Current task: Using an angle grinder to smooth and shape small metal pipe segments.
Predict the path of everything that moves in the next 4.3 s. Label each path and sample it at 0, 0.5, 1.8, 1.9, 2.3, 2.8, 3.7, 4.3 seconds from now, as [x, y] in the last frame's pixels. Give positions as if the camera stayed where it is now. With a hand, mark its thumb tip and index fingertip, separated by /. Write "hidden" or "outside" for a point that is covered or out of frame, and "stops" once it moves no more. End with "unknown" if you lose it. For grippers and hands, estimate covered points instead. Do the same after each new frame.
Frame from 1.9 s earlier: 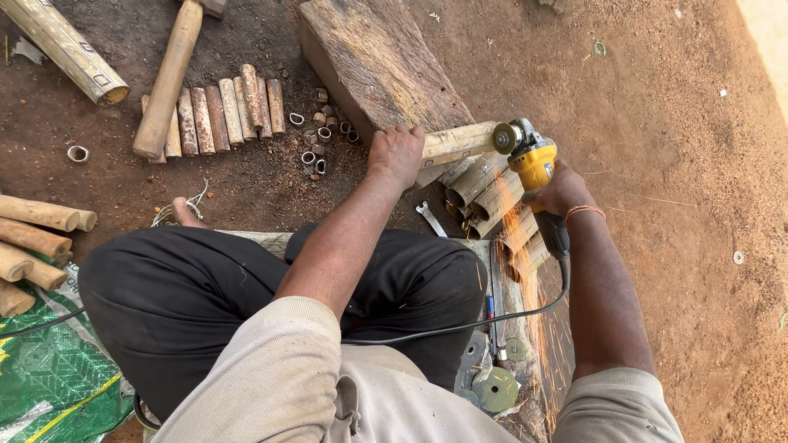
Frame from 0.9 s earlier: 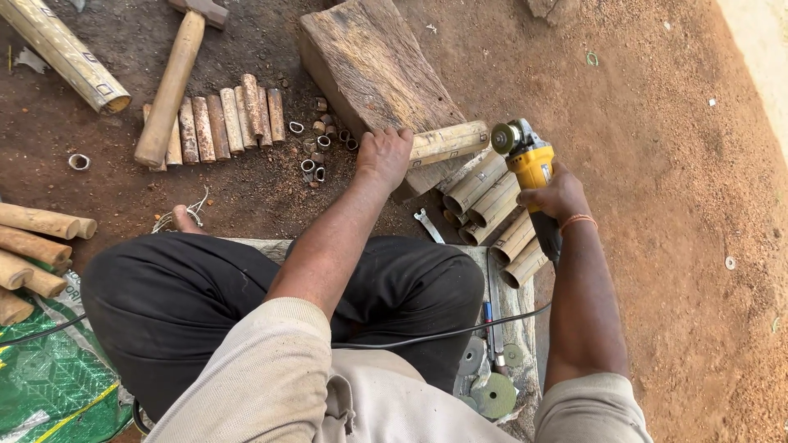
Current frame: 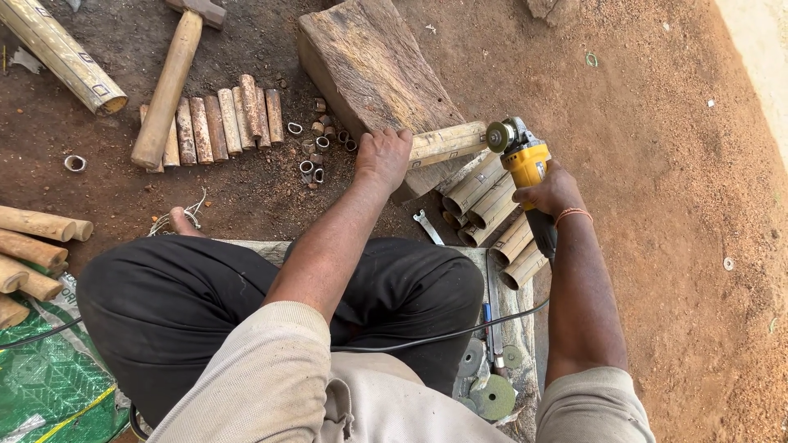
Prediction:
yellow angle grinder: [529, 174] [528, 173] [530, 173] [530, 173] [531, 175] [531, 172] [532, 176] [510, 237]
long marked metal pipe: [431, 146] [430, 147] [433, 147] [433, 147] [433, 149] [433, 148] [435, 149] [434, 129]
left hand: [394, 159]/[393, 139] [392, 163]/[393, 142] [393, 167]/[393, 142] [393, 165]/[393, 142] [392, 170]/[392, 143] [392, 165]/[393, 140] [389, 158]/[394, 141] [390, 135]/[396, 120]
right hand: [516, 201]/[537, 175] [517, 199]/[540, 173] [517, 199]/[543, 174] [518, 198]/[542, 174] [518, 200]/[544, 171] [519, 200]/[546, 171] [519, 204]/[542, 177] [506, 241]/[488, 229]

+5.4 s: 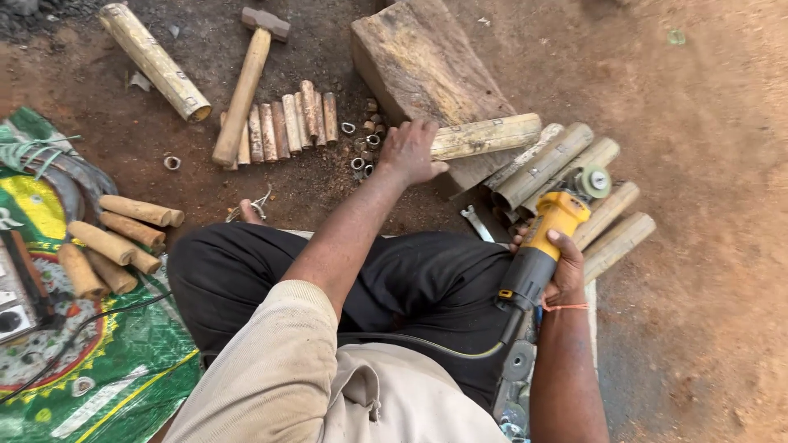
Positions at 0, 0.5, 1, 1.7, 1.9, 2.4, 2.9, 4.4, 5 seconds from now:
yellow angle grinder: [550, 234] [546, 230] [546, 230] [545, 232] [545, 231] [550, 220] [568, 196] [540, 181] [545, 182]
long marked metal pipe: [468, 139] [466, 138] [468, 158] [458, 143] [473, 135] [486, 126] [489, 137] [495, 148] [496, 149]
left hand: [440, 169]/[430, 127] [441, 164]/[431, 129] [436, 183]/[430, 149] [431, 182]/[418, 148] [434, 157]/[437, 137] [448, 152]/[452, 122] [458, 166]/[454, 137] [465, 168]/[468, 136] [466, 167]/[468, 140]
right hand: [547, 233]/[530, 219] [546, 231]/[528, 219] [548, 231]/[528, 217] [546, 234]/[526, 220] [542, 234]/[525, 220] [542, 225]/[536, 216] [550, 219]/[581, 196] [529, 209]/[563, 179] [531, 211]/[565, 184]

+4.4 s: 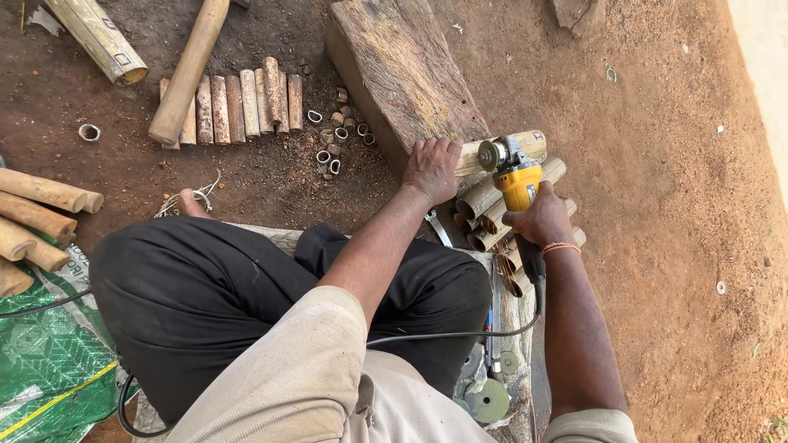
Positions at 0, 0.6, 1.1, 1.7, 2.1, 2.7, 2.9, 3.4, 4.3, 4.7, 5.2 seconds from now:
yellow angle grinder: [518, 194] [521, 195] [522, 194] [528, 193] [526, 192] [527, 190] [527, 190] [525, 189] [535, 194] [531, 196] [557, 267]
right hand: [507, 221]/[539, 195] [506, 222]/[538, 200] [508, 221]/[540, 198] [513, 221]/[549, 195] [514, 219]/[548, 192] [514, 220]/[547, 191] [515, 219]/[548, 191] [517, 219]/[549, 190] [519, 220]/[553, 193] [515, 222]/[544, 196] [541, 272]/[545, 256]

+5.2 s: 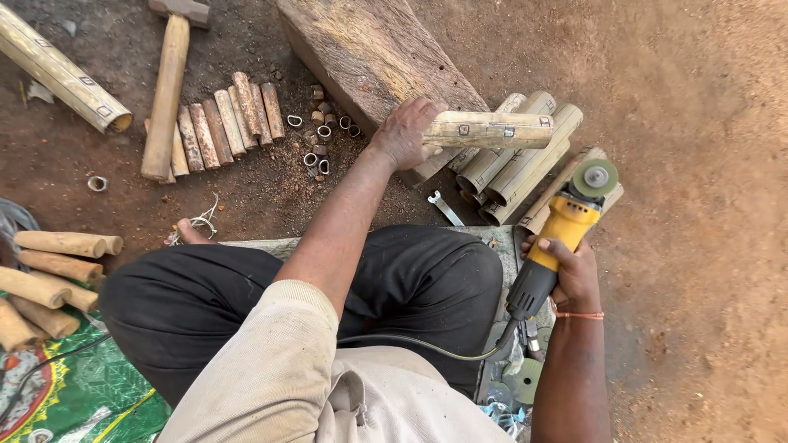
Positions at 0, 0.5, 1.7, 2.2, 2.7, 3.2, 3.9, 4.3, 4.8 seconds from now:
yellow angle grinder: [563, 234] [542, 204] [525, 155] stops
long marked metal pipe: [478, 129] [469, 121] [457, 125] [461, 124] [462, 123] [460, 126] stops
left hand: [440, 155]/[446, 106] [429, 154]/[430, 113] [436, 152]/[433, 119] [438, 153]/[431, 122] [438, 153]/[431, 121] [441, 156]/[430, 124] stops
right hand: [544, 241]/[550, 223] [522, 224]/[549, 199] [514, 188]/[548, 152] stops

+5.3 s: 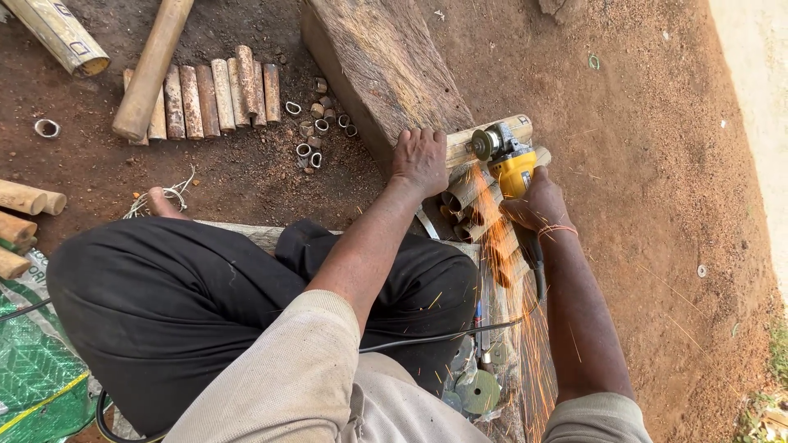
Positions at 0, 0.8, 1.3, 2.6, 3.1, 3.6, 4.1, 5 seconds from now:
yellow angle grinder: [515, 180] [511, 179] [545, 231] [516, 243] [496, 248] [446, 236] [430, 202] [425, 201]
long marked metal pipe: [468, 144] [467, 143] [459, 138] [357, 155] stops
left hand: [439, 168]/[430, 139] [437, 163]/[433, 136] [430, 170]/[419, 135] [359, 187]/[334, 168] [486, 247]/[476, 222] [455, 218]/[455, 197] [442, 177]/[444, 168] [434, 175]/[436, 163]
right hand: [504, 209]/[536, 180] [499, 209]/[529, 182] [527, 235]/[537, 215] [509, 248]/[498, 228] [494, 262]/[479, 232] [434, 260]/[463, 194] [466, 312]/[467, 256] [420, 301]/[450, 269]

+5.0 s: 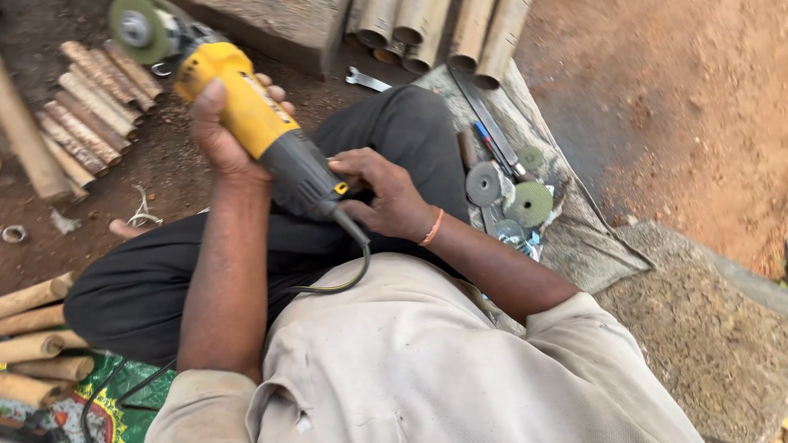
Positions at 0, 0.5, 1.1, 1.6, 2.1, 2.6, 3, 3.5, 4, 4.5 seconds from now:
yellow angle grinder: [250, 117] [255, 119] [1, 194] outside outside [12, 253] [82, 253] [240, 150] [264, 154] [250, 155]
small silver wrench: [368, 81] [368, 81] [368, 81] [368, 81] [368, 81] [368, 81] [379, 102] [488, 41] [333, 108] outside
left hand: [216, 86]/[247, 65] [222, 88]/[248, 74] outside outside outside outside [23, 240]/[30, 201] [213, 133]/[225, 116] [245, 136]/[258, 114] [233, 150]/[260, 112]
right hand: [336, 211]/[333, 166] [364, 210]/[362, 162] [529, 231]/[529, 224] [477, 216]/[479, 199] [449, 198]/[440, 189] [398, 98]/[394, 82] [389, 116]/[394, 92] [483, 63]/[483, 50] [342, 113]/[337, 100] [294, 78]/[288, 79]

